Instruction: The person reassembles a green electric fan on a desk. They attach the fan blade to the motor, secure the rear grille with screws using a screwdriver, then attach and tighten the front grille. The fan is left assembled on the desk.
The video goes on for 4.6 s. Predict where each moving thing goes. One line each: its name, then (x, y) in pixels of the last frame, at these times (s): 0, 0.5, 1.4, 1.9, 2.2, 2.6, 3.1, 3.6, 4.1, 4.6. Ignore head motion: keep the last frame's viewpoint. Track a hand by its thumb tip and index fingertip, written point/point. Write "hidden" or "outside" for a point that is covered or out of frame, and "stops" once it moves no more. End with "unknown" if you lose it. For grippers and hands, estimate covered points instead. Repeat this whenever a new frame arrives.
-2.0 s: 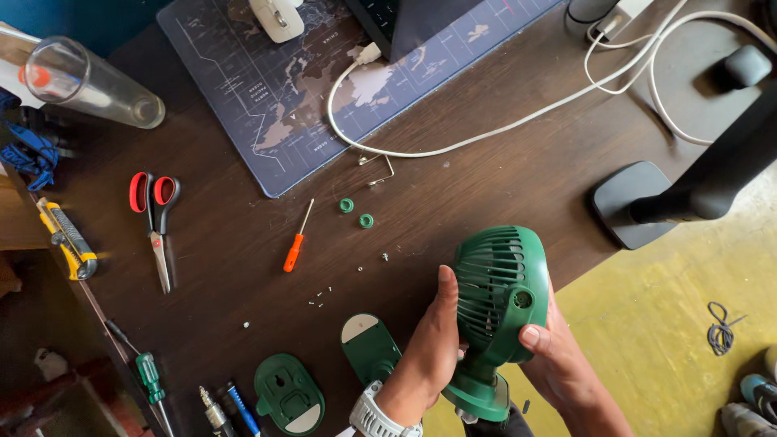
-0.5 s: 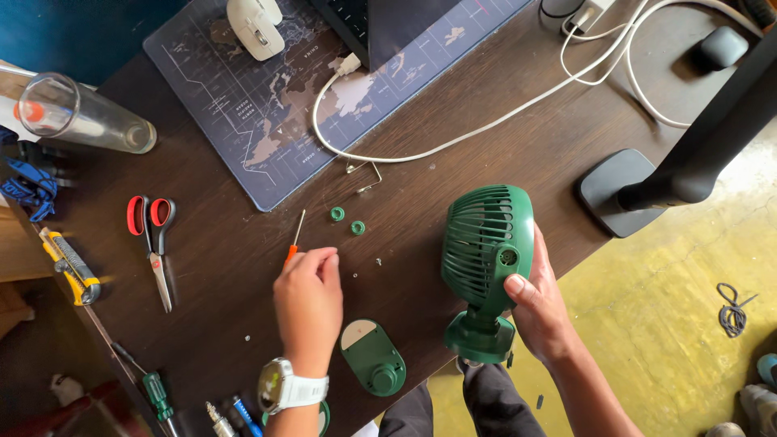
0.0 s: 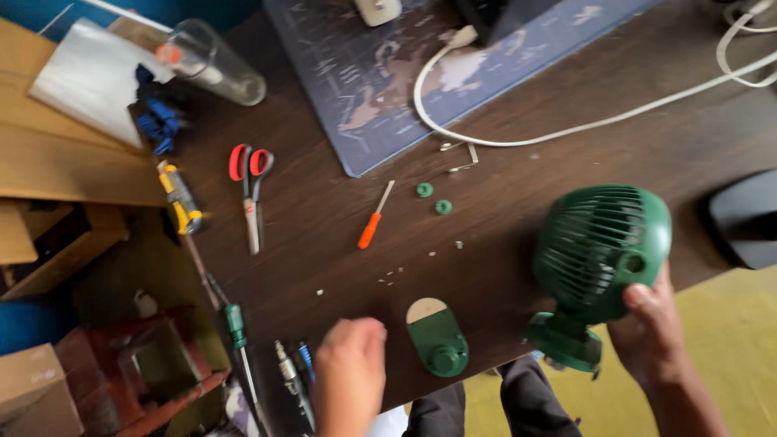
green electric fan: (597, 261) (602, 254) (591, 258) (593, 255) (593, 252) (595, 253) (595, 253) (598, 253) (600, 251) (609, 250)
small silver screw: (319, 293) (323, 288) hidden hidden hidden hidden (634, 255) stops
left hand: (378, 330)/(376, 330) (321, 291)/(317, 291) (624, 268)/(622, 261) (621, 262)/(613, 252) (626, 261)/(616, 254) (627, 261)/(614, 251) (637, 252)/(621, 242) (624, 271)/(634, 252) (618, 269)/(628, 252) (633, 249)/(616, 243)
right hand: (630, 288)/(626, 227) (642, 278)/(611, 225) (620, 288)/(633, 210) (615, 287)/(631, 210) (618, 286)/(633, 209) (616, 287)/(634, 208) (620, 287)/(631, 210) (622, 289)/(631, 209) (622, 289)/(630, 209) (620, 282)/(640, 203)

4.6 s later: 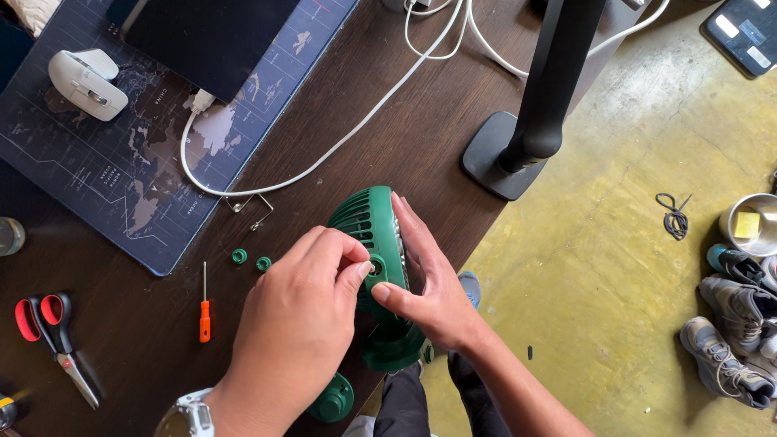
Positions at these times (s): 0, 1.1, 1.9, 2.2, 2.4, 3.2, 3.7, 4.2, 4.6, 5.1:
small orange screwdriver: (205, 310) (205, 310) (289, 299) (348, 302) (354, 300) (373, 285) hidden hidden hidden hidden
small silver screw: (371, 267) (378, 264) (380, 259) (379, 276) (382, 276) (386, 274) hidden hidden hidden hidden
left hand: (365, 264)/(355, 262) (336, 271)/(327, 272) (269, 335)/(270, 306) (350, 325)/(332, 304) (355, 325)/(339, 304) (353, 337)/(353, 305) (365, 291)/(338, 299) (348, 294)/(344, 291) (369, 294)/(367, 282) (359, 318)/(364, 308)
right hand: (379, 292)/(397, 195) (376, 273)/(391, 202) (381, 265)/(392, 198) (380, 266)/(388, 198) (376, 267)/(388, 198) (378, 265)/(387, 196) (377, 268)/(387, 194) stops

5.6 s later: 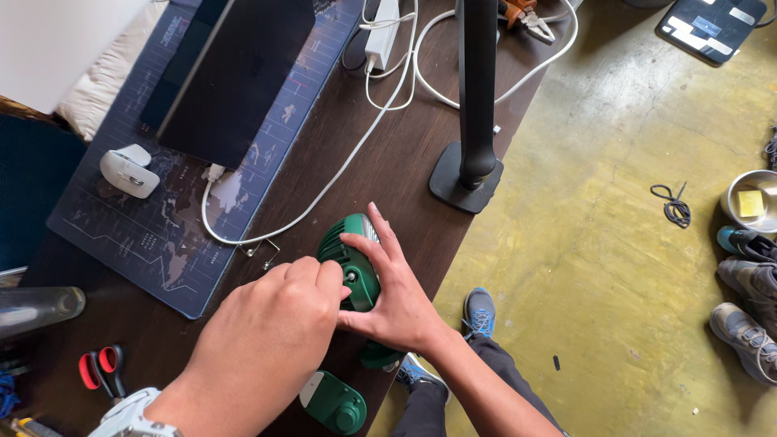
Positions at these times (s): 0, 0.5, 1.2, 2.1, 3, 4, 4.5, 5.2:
green electric fan: (353, 267) (360, 271) (362, 281) (358, 282) (387, 277) (376, 284) (388, 272) (389, 270)
small orange screwdriver: hidden hidden hidden (208, 367) (246, 383) stops
black and silver ratchet screwdriver: hidden hidden hidden hidden outside (263, 375) (339, 325) (360, 315)
small silver screw: (351, 276) (360, 281) (365, 288) (359, 286) (403, 260) (387, 272) hidden hidden
left hand: (338, 298)/(324, 296) (352, 297)/(323, 308) (349, 302)/(323, 311) (227, 346)/(218, 353) (127, 433)/outside (272, 402)/(253, 360) (360, 328)/(334, 322) (364, 304)/(346, 300)
right hand: (332, 316)/(345, 238) (343, 305)/(352, 243) (344, 298)/(358, 252) (336, 309)/(344, 271) (380, 278)/(385, 240) (371, 292)/(370, 254) (376, 293)/(373, 250) (370, 286)/(373, 251)

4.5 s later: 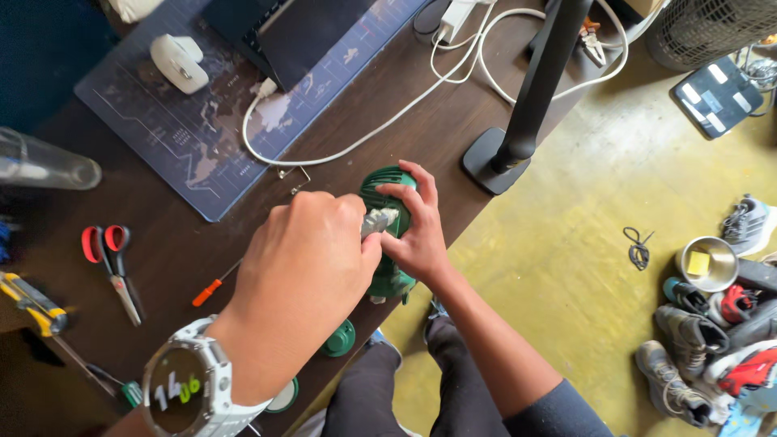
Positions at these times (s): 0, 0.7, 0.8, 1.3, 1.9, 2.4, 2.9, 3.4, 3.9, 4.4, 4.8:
green electric fan: (388, 216) (390, 215) (391, 216) (396, 222) (393, 270) (395, 248) (392, 221) (402, 222) (398, 220) (403, 220) (393, 218)
black and silver ratchet screwdriver: (368, 225) (389, 220) (393, 221) hidden hidden hidden hidden hidden (413, 217) (409, 216) (406, 215)
left hand: (374, 241)/(350, 231) (379, 224)/(361, 219) (382, 226)/(362, 217) (389, 216)/(391, 202) (402, 232)/(415, 221) (396, 232)/(396, 223) (356, 244)/(355, 236) (375, 248)/(382, 233) (394, 205)/(388, 220) (360, 248)/(367, 235) (375, 205)/(366, 220)

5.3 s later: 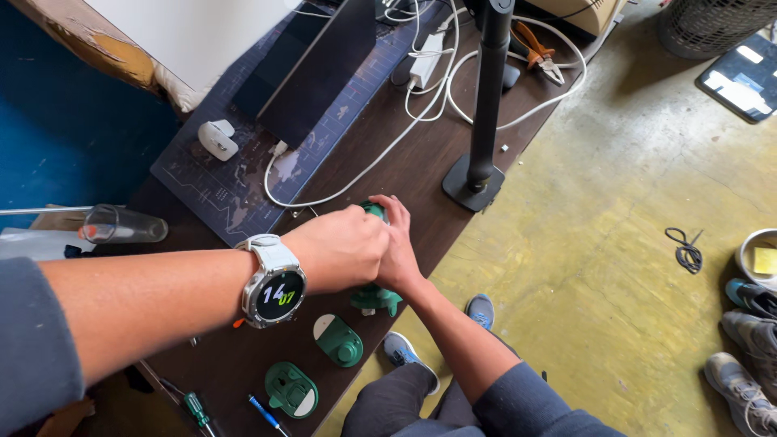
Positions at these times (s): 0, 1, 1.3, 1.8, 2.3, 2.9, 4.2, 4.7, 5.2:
black and silver ratchet screwdriver: hidden hidden (353, 243) (328, 249) (310, 258) (318, 256) (309, 268) (344, 229) (332, 264)
left hand: (355, 261)/(352, 253) (332, 263)/(348, 246) (349, 244)/(352, 247) (330, 238)/(316, 256) (307, 260)/(309, 261) (302, 274)/(314, 257) (304, 281)/(319, 267) (317, 253)/(334, 237) (327, 267)/(339, 252)
right hand: (348, 256)/(356, 220) (354, 249)/(364, 225) (350, 255)/(357, 227) (336, 269)/(368, 204) (337, 267)/(381, 200) (339, 266)/(377, 197) (340, 274)/(369, 199) (364, 244)/(413, 196) (362, 239)/(401, 190)

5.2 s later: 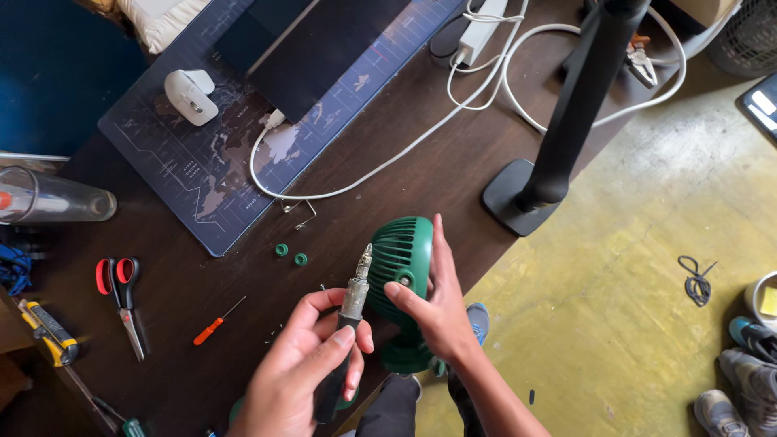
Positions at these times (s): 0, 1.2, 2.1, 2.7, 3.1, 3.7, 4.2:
green electric fan: (402, 277) (324, 268) (324, 268) (324, 268) (324, 268) (329, 261) (369, 292)
black and silver ratchet screwdriver: (348, 322) (300, 328) (299, 356) (307, 352) (301, 352) (278, 286) (318, 300)
small silver screw: (404, 282) hidden hidden hidden hidden hidden (380, 291)
left hand: (345, 332)/(356, 299) (297, 320)/(315, 301) (303, 366)/(312, 313) (315, 365)/(317, 318) (310, 360)/(310, 313) (291, 279)/(293, 277) (349, 296)/(331, 295)
right hand: (390, 287)/(437, 216) (385, 304)/(411, 258) (312, 350)/(304, 330) (318, 352)/(301, 319) (317, 355)/(296, 321) (304, 319)/(339, 224) (366, 309)/(408, 237)

